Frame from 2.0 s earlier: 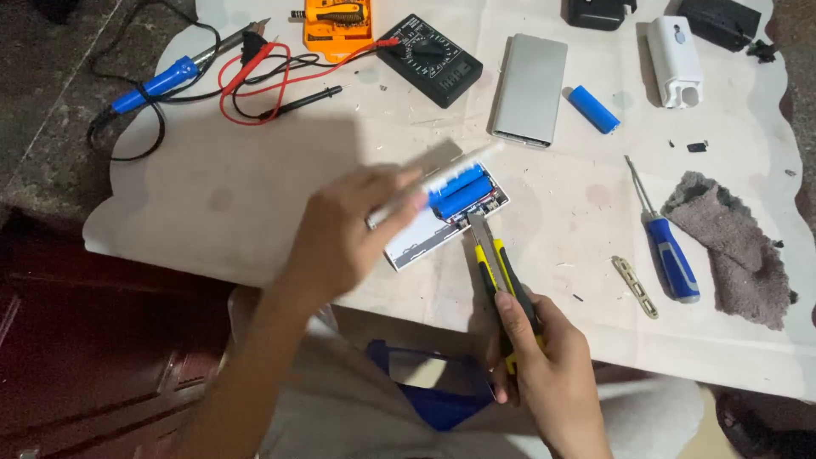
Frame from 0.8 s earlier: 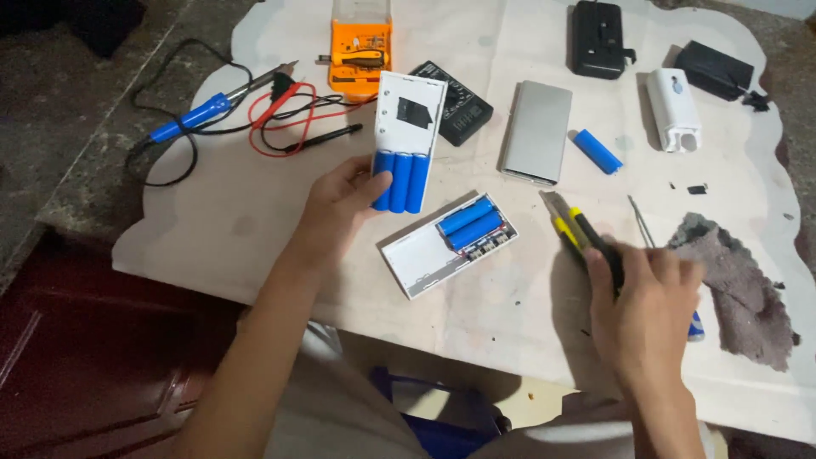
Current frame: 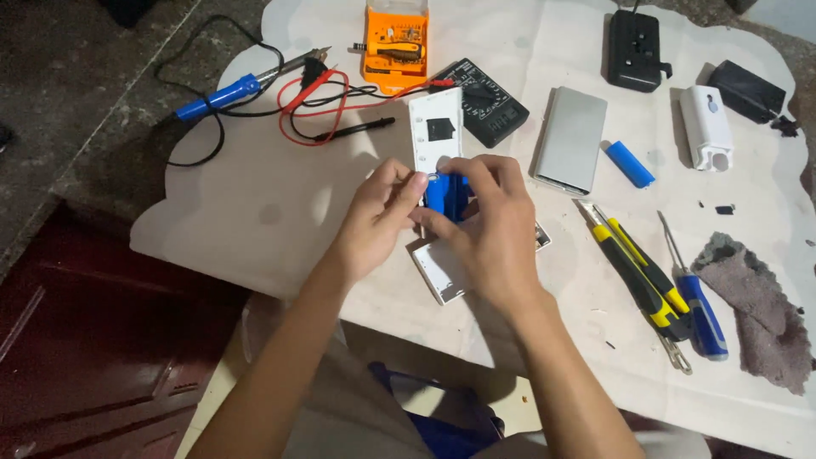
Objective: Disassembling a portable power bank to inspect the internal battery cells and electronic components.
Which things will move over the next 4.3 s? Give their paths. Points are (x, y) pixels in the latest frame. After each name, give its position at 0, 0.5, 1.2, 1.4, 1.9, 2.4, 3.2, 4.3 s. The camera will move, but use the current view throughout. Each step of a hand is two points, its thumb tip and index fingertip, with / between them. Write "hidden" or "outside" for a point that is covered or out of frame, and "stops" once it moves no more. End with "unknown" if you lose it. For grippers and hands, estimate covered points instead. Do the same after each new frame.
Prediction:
white power bank cover: (437, 143) (419, 174) (424, 164) (422, 162) (426, 163) (430, 159) (433, 172) (433, 172)
white power bank case with circuit board: (453, 265) (453, 265) (453, 265) (453, 265) (453, 265) (453, 265) (532, 235) (520, 254)
blue battery cell: (433, 195) (431, 199) (440, 203) (436, 196) (453, 197) (655, 148) (682, 193) (656, 198)
blue battery cell: (451, 196) (446, 210) hidden hidden hidden (646, 180) (671, 223) (685, 218)
blue battery cell: (464, 195) (460, 214) hidden hidden hidden (605, 199) (631, 242) (631, 219)
left hand: (420, 178)/(413, 197) (411, 164)/(418, 189) (413, 175)/(411, 188) (412, 167)/(413, 188) (402, 165)/(405, 186) (410, 160)/(409, 176) (561, 271)/(533, 215) (622, 205)/(641, 173)
right hand: (416, 214)/(440, 169) (411, 187)/(421, 173) (412, 194)/(438, 178) (420, 192)/(427, 151) (437, 200)/(437, 176) (655, 120)/(641, 119) (678, 140)/(658, 174) (780, 152)/(656, 184)

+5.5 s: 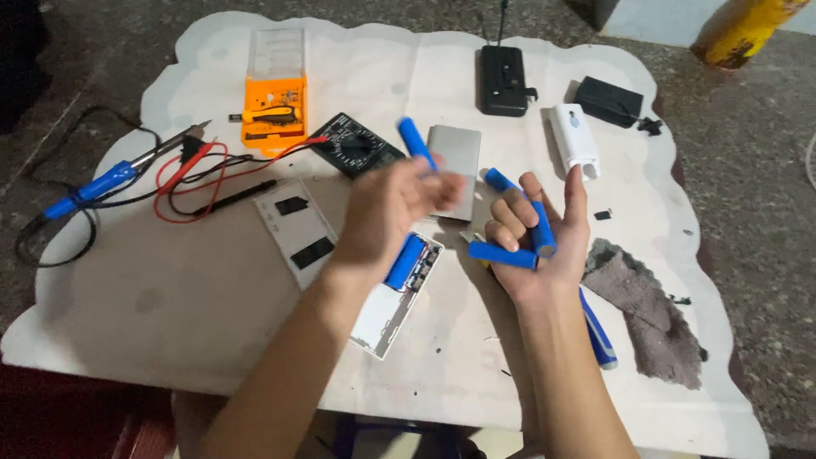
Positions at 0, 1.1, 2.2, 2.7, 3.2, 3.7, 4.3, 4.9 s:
white power bank case with circuit board: (395, 293) (395, 293) (395, 289) (379, 279) (379, 275) (376, 276) (385, 276) (369, 286)
blue battery cell: (417, 144) (436, 213) (418, 301) stops
blue battery cell: (539, 227) (575, 240) (510, 225) (491, 250) (472, 275) stops
blue battery cell: (502, 255) (529, 257) (484, 267) (449, 276) stops
blue battery cell: (392, 258) (392, 258) (392, 258) (353, 290) (366, 304) (466, 293) (456, 295) (456, 295)
blue battery cell with wires: (404, 263) (404, 263) (404, 263) (389, 248) (399, 254) (393, 246) (402, 247) (416, 268)
left hand: (422, 158)/(444, 163) (442, 236)/(431, 242) (410, 319)/(362, 278) (380, 309)/(320, 278) (349, 316)/(346, 278) (384, 310)/(326, 277) (389, 306)/(342, 272) (362, 312)/(334, 295)
right hand: (580, 170)/(527, 180) (610, 187)/(569, 188) (473, 210)/(468, 212) (444, 223)/(443, 202) (345, 331)/(371, 325) (454, 313)/(469, 307) (417, 303)/(441, 263) (397, 286)/(413, 302)

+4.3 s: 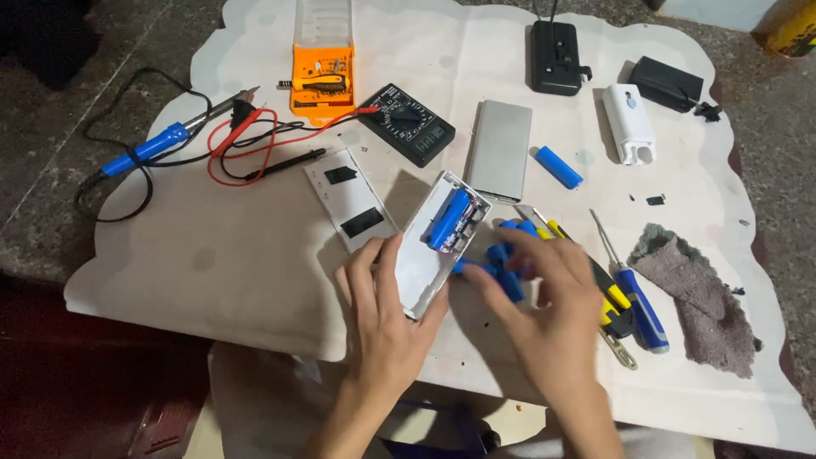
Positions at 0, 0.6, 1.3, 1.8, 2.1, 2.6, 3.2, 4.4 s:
white power bank case with circuit board: (436, 245) (423, 252) (419, 257) (435, 258) (415, 270) (404, 291) (398, 293) (409, 296)
blue battery cell with wires: (449, 219) (458, 240) (456, 250) (442, 234) (418, 247) (401, 261) (407, 257) (416, 262)
left hand: (439, 275)/(397, 237) (417, 277)/(394, 258) (419, 279)/(386, 267) (449, 294)/(403, 249) (436, 303)/(380, 270) (404, 290)/(392, 230) (395, 288)/(407, 214) (414, 299)/(410, 244)
right hand: (471, 272)/(497, 233) (449, 255)/(467, 271) (449, 255)/(461, 293) (486, 268)/(483, 253) (515, 287)/(519, 276) (478, 298)/(482, 265) (486, 299)/(494, 275) (489, 302)/(501, 278)

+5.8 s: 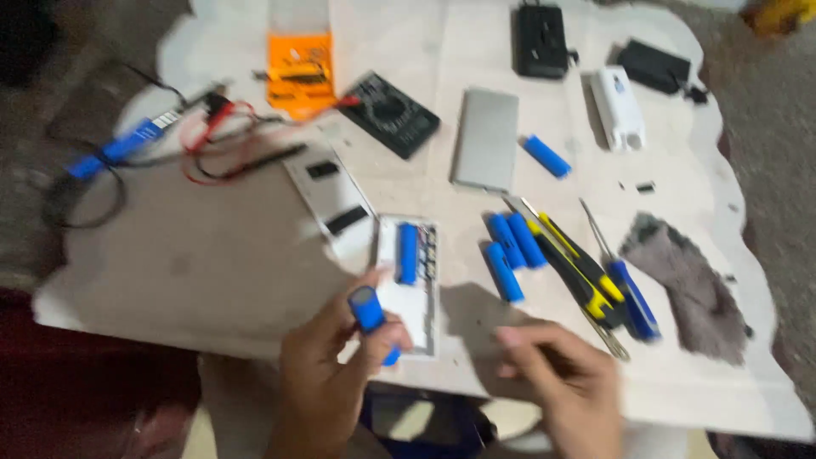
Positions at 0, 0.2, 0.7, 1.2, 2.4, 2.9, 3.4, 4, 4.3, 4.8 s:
blue battery cell: (374, 324) (301, 281) (201, 226) (220, 140) (248, 153) (310, 275) (298, 307) (327, 319) (322, 279) (339, 283)
red multimeter probe: (210, 125) (210, 125) (210, 125) (225, 113) (261, 144) (360, 234) (340, 293) (356, 278) (367, 206) (377, 210)
black multimeter probe: (270, 161) (270, 161) (251, 157) (273, 192) (581, 271) (417, 219) (383, 295) (378, 284) (374, 296) (390, 334)
left hand: (392, 325)/(392, 277) (299, 264)/(295, 250) (188, 208)/(188, 203) (240, 139)/(215, 149) (256, 153)/(243, 161) (302, 269)/(334, 243) (303, 320)/(298, 277) (326, 314)/(326, 285) (302, 265)/(310, 241) (318, 263)/(329, 246)
right hand: (509, 342)/(502, 341) (523, 291)/(522, 309) (290, 169)/(243, 143) (273, 199)/(267, 191) (613, 202)/(562, 279) (368, 214)/(349, 199) (321, 325)/(311, 302) (326, 321)/(310, 287) (403, 317)/(365, 283) (357, 329)/(351, 316)

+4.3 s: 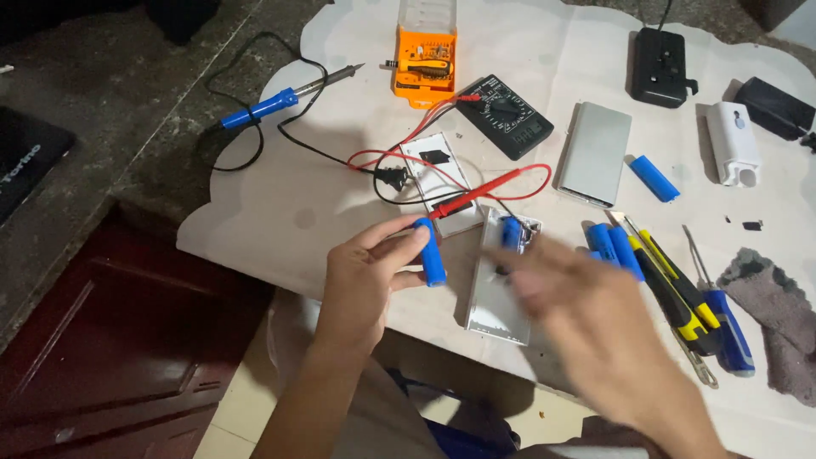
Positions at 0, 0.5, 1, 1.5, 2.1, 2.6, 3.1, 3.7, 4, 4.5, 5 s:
blue battery cell: (430, 251) (442, 258) (439, 254) (431, 263) (312, 191) (297, 282) (737, 189) (706, 199) (692, 202) (686, 263) (732, 221)
red multimeter probe: (477, 193) (482, 198) (474, 194) (473, 210) (371, 216) (399, 224) (382, 190) stops
black multimeter probe: (505, 268) (505, 306) (509, 297) (576, 267) (401, 197) (415, 218) (408, 206) stops
left hand: (421, 234)/(424, 215) (435, 235)/(435, 224) (430, 228)/(433, 220) (428, 238)/(425, 224) (303, 178)/(297, 160) (292, 279)/(295, 234) (745, 205)/(740, 166) (708, 217)/(715, 198) (712, 214)/(706, 198) (719, 243)/(655, 277) (480, 233)/(472, 217)
right hand: (539, 288)/(486, 258) (474, 296)/(464, 286) (466, 287)/(455, 281) (484, 290)/(520, 196) (363, 209)/(379, 202) (424, 222)/(429, 213) (334, 235)/(365, 175) (363, 260)/(379, 265) (437, 336)/(443, 353) (692, 284)/(686, 256) (733, 223)/(745, 204)

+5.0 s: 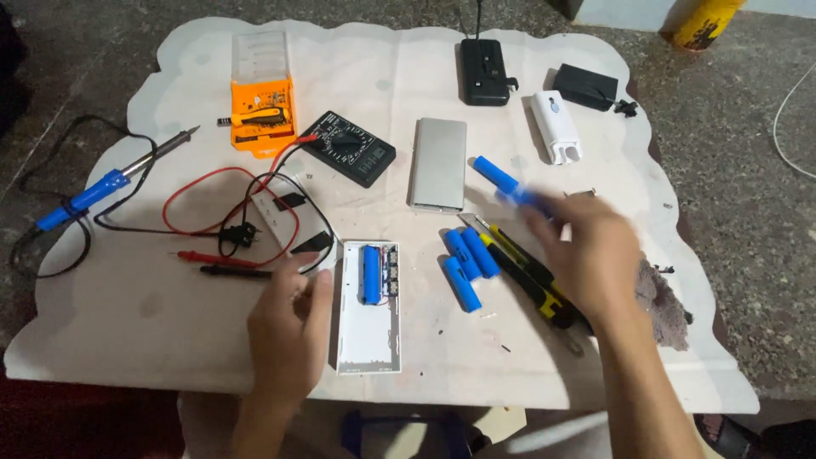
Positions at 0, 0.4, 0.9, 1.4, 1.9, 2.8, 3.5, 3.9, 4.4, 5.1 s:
blue battery cell: (538, 204) (525, 183) (581, 175) (507, 213) (507, 213) (486, 235) (421, 294) stops
blue battery cell: (495, 175) (495, 175) (495, 175) (495, 175) (495, 175) (495, 175) (485, 171) (497, 191) (518, 184) (511, 187)
left hand: (323, 273)/(320, 258) (334, 284)/(330, 270) (331, 289)/(333, 280) (335, 288)/(335, 281) (334, 289)/(334, 283) (333, 287)/(334, 290) (331, 289)/(333, 289) (328, 288)/(329, 291) (359, 298)/(343, 260) (374, 304)/(363, 277)
right hand: (537, 207)/(543, 187) (527, 195)/(535, 187) (588, 186)/(566, 189) (546, 197)/(553, 178) (538, 205)/(531, 200) (499, 244)/(478, 211) (496, 181)/(491, 167) (516, 201)/(493, 188) (518, 196)/(529, 177) (390, 284)/(395, 275)

